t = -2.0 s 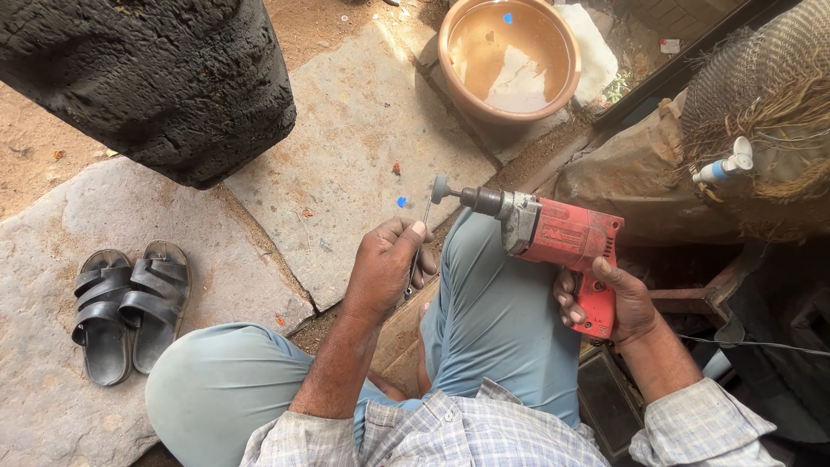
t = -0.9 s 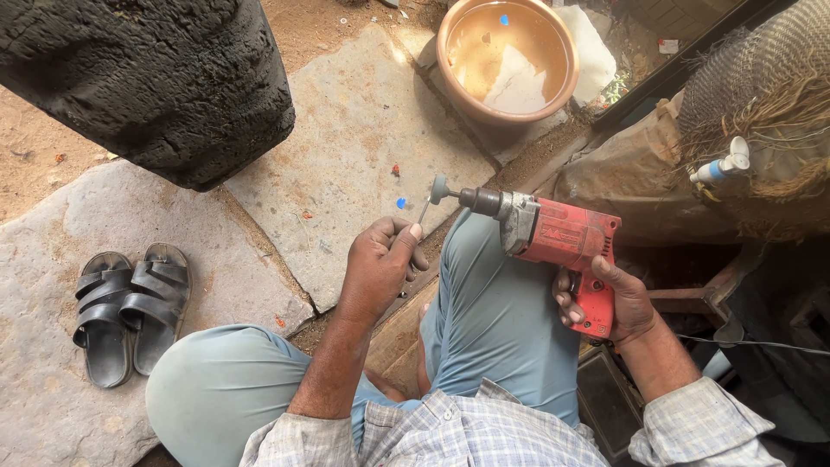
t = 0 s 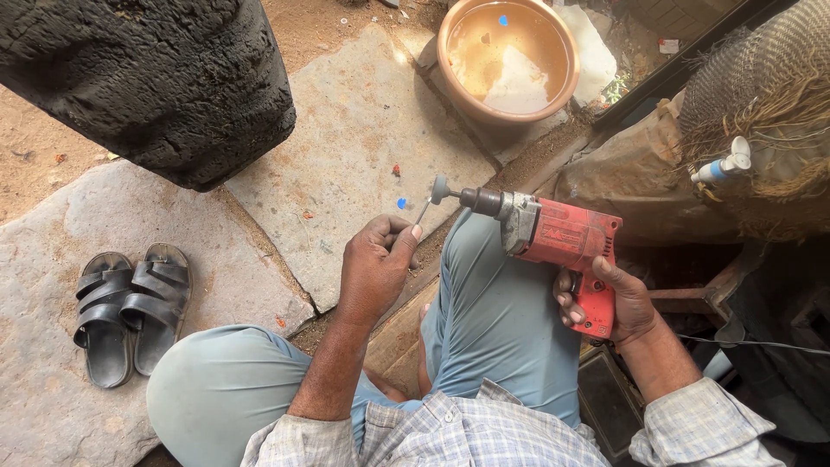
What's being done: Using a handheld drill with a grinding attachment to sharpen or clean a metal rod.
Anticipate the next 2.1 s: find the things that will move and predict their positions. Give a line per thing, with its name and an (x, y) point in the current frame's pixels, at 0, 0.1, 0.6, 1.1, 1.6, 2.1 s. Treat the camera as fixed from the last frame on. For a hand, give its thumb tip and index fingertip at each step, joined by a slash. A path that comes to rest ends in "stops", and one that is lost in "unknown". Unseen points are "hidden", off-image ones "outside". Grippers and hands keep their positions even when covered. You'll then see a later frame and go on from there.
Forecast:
thin metal rod: (410, 237) (410, 237) (408, 237) (408, 237) (400, 227) (391, 215)
left hand: (417, 230)/(417, 237) (417, 230)/(416, 236) (416, 231)/(412, 238) (415, 229)/(410, 237) (408, 221)/(404, 229) (392, 217)/(397, 210)

